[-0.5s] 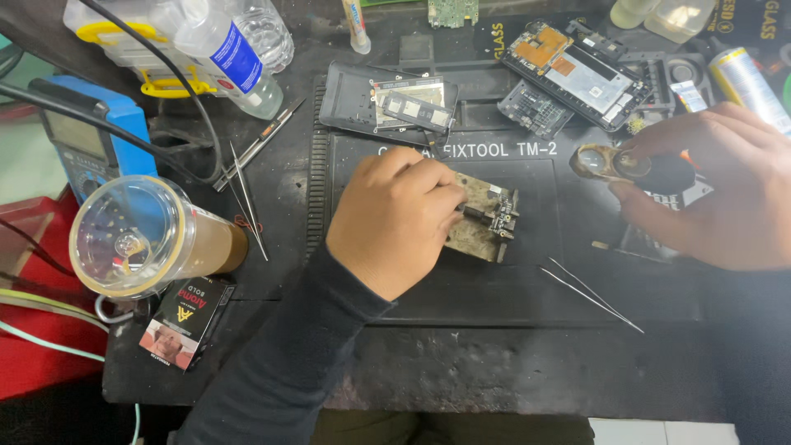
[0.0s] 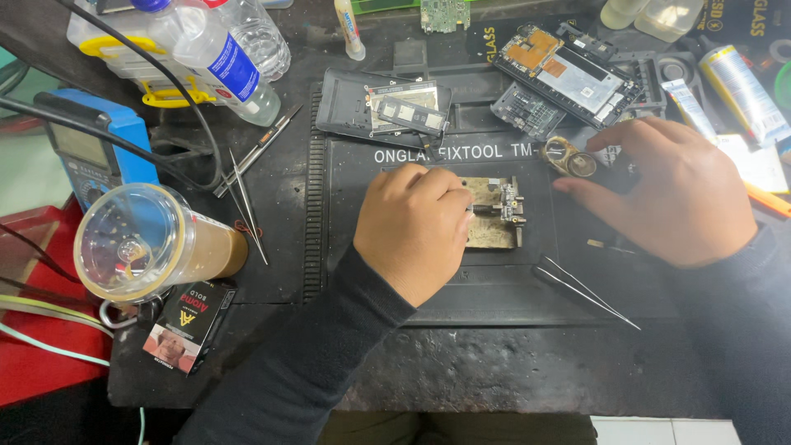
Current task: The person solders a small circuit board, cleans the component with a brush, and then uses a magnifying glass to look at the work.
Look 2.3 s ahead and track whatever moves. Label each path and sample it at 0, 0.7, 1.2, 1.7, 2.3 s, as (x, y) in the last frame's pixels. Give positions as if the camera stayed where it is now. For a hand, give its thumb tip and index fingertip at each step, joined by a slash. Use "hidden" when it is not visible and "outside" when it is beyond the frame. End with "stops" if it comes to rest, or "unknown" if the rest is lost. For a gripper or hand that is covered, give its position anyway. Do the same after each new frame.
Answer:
metal PCB holder with small circuit board: (480, 213) (468, 214) (469, 214) (471, 216) (473, 262)
left hand: (463, 221)/(463, 220) (427, 222)/(434, 224) (442, 243)/(444, 241) (456, 235)/(451, 239) (501, 224)/(494, 221)
right hand: (567, 189)/(604, 155) (664, 148)/(627, 135) (636, 163)/(606, 157) (529, 242)/(518, 187) (500, 227)/(516, 208)

